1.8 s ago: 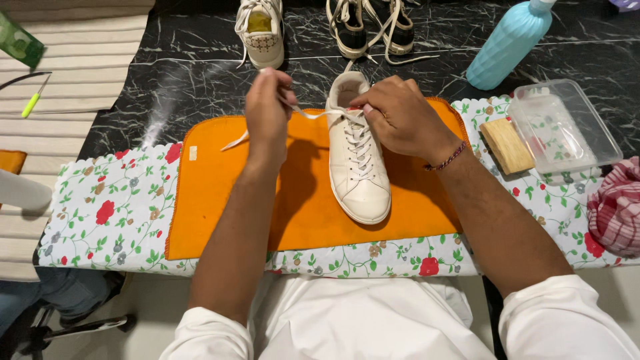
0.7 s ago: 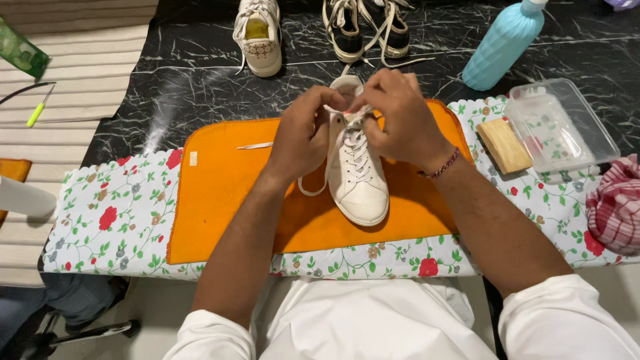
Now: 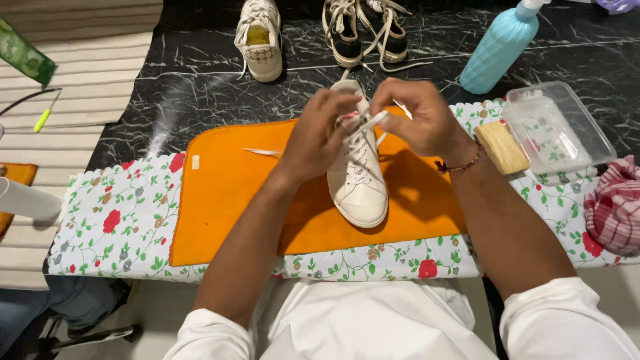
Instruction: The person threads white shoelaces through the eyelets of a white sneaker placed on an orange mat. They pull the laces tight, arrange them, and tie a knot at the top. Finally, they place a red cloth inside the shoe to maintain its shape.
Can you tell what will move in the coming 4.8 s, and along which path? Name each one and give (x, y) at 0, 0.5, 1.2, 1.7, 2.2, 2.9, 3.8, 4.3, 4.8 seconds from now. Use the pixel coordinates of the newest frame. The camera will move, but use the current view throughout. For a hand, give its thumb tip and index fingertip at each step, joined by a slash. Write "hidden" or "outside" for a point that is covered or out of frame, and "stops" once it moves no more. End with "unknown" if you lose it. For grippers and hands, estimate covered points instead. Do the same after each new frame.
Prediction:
white shoelace: (366, 124) (385, 117) (352, 127) (370, 131) (347, 121) (345, 130) (340, 131) (345, 137) (357, 121)
left hand: (345, 122)/(362, 99) (362, 138)/(359, 122) (228, 85)/(243, 102) (340, 174)/(347, 182) (326, 111)/(330, 110) (328, 130)/(340, 118) (321, 127)/(326, 120) (345, 133)/(345, 111) (331, 118)/(340, 118)
right hand: (378, 124)/(379, 123) (448, 66)/(447, 62) (481, 35)/(469, 49) (404, 68)/(379, 81) (398, 93)/(365, 97) (349, 127)/(352, 126) (346, 126)/(341, 119) (348, 118)/(349, 118) (504, 39)/(502, 42)

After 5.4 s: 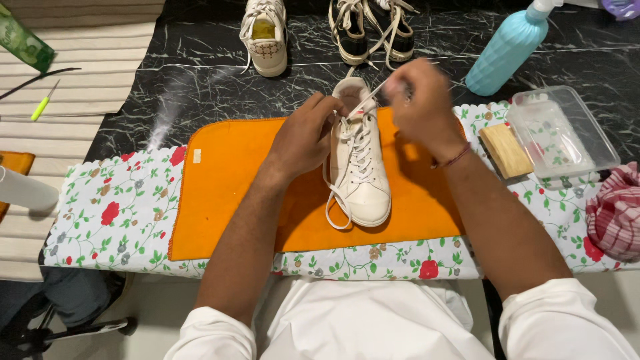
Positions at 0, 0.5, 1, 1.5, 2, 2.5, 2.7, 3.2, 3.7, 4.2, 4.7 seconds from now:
white shoelace: (355, 120) (349, 133) (346, 120) (369, 141) (358, 134) (373, 126) stops
left hand: (345, 128)/(345, 118) (341, 125)/(347, 106) (336, 109)/(344, 109) (352, 121)/(354, 122) (350, 133)/(353, 129) (353, 120)/(356, 122) (354, 117)/(359, 121) (361, 123)/(363, 118) stops
right hand: (391, 83)/(392, 91) (361, 134)/(359, 133) (341, 147)/(346, 144) (386, 141)/(389, 141) (364, 170)/(364, 157) (393, 102)/(392, 99) (391, 111)/(388, 106) (386, 116)/(387, 115) stops

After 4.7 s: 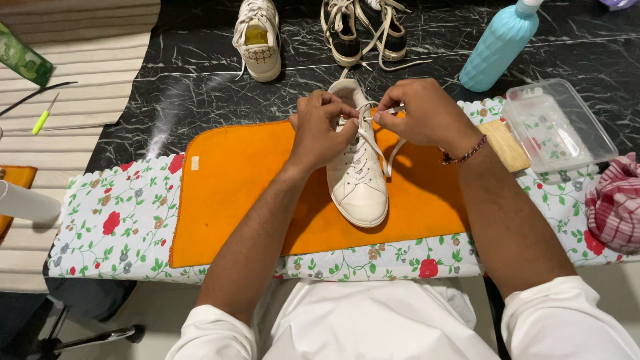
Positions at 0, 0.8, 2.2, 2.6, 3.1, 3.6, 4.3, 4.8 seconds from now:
white shoelace: (366, 130) (364, 129) (369, 115) (337, 114) (361, 115) (377, 124) (371, 122) (349, 122)
left hand: (356, 124)/(358, 117) (356, 122)/(356, 118) (372, 124)/(367, 105) (317, 104)/(320, 100) (355, 119)/(354, 108) (347, 107)/(346, 94) (357, 120)/(363, 122) (364, 127)/(372, 123)
right hand: (377, 115)/(381, 115) (369, 117)/(369, 109) (374, 94)/(378, 88) (350, 120)/(352, 116) (364, 87)/(365, 99) (436, 94)/(427, 120) (395, 97)/(388, 107) (361, 94)/(360, 79)

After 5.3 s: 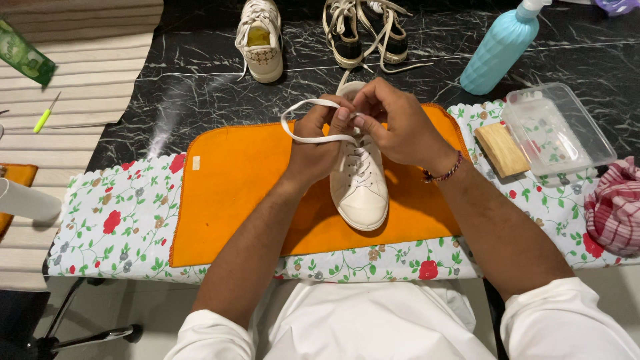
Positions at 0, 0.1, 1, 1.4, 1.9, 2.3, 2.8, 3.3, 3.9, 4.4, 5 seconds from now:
white shoelace: (345, 118) (345, 119) (347, 119) (342, 116) (359, 120) (349, 118) (359, 123) stops
left hand: (341, 108)/(351, 109) (341, 108)/(349, 108) (285, 90)/(324, 97) (305, 103)/(265, 95) (366, 134)/(357, 123) (317, 116)/(323, 134) (337, 109)/(331, 99) (310, 136)/(313, 134) (318, 137)/(315, 126) (325, 132)/(326, 132) (342, 107)/(348, 113)
right hand: (354, 117)/(357, 105) (357, 113)/(359, 105) (360, 107)/(365, 130) (364, 102)/(360, 122) (362, 103)/(360, 126) (368, 106)/(372, 124) (367, 109)/(371, 123) (391, 114)/(398, 119) (391, 115)/(396, 122) (389, 114)/(396, 122) (371, 101)/(373, 112)

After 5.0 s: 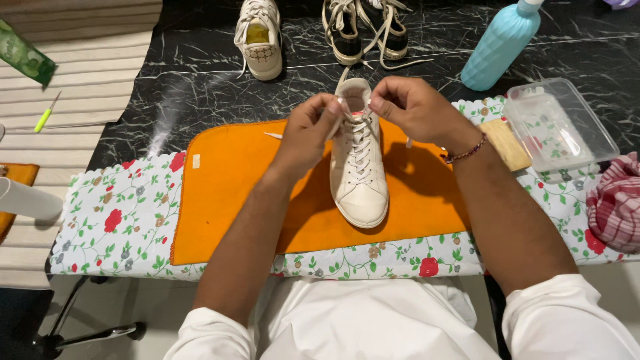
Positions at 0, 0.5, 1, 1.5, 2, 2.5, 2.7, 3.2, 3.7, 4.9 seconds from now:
white shoelace: (356, 118) (354, 110) (352, 111) (354, 110) (353, 112) (357, 118) (357, 118) (354, 120) (356, 118) (387, 120)
white toothbrush: (437, 142) (437, 142) (437, 142) (437, 142) (437, 142) (437, 142) (437, 142) (437, 142) (437, 142) (518, 122)
left hand: (340, 105)/(346, 111) (353, 112)/(357, 109) (346, 111)/(355, 97) (350, 109)/(360, 102) (343, 106)/(352, 105) (353, 126)/(358, 119) (349, 122)/(352, 118) (334, 129)/(335, 126) (342, 131)/(339, 113) (346, 134)/(346, 116)
right hand: (369, 99)/(371, 109) (363, 101)/(360, 109) (354, 106)/(355, 110) (353, 107)/(355, 89) (358, 111)/(355, 106) (356, 117)/(348, 103) (358, 119)/(357, 112) (375, 103)/(372, 112) (401, 104)/(400, 102) (527, 143)/(526, 139)

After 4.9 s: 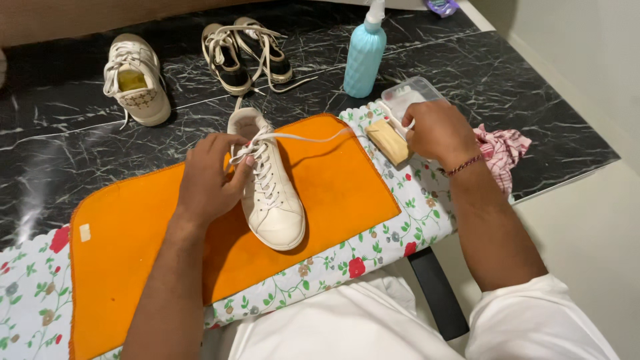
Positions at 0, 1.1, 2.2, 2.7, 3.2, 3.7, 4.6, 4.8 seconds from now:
white sneaker with red lining: (266, 182) (272, 178) (281, 183) (276, 184) (275, 182) (263, 185) (287, 164) (289, 163)
orange cloth mat: (230, 232) (196, 235) (227, 222) (222, 223) (230, 228) (227, 232) (240, 236) (236, 228)
white toothbrush: (393, 118) (413, 161) stops
left hand: (251, 160)/(247, 143) (262, 142)/(246, 140) (261, 149)/(267, 150) (260, 155)/(265, 159) (271, 164)/(272, 159) (341, 164)/(322, 162) (270, 199)/(270, 191) (293, 230)/(280, 203)
right hand: (408, 133)/(407, 129) (314, 203)/(310, 198) (335, 179)/(333, 180) (351, 142)/(338, 132) (342, 156)/(340, 138) (340, 156)/(334, 146) (340, 161)/(337, 147) (344, 163)/(338, 149)

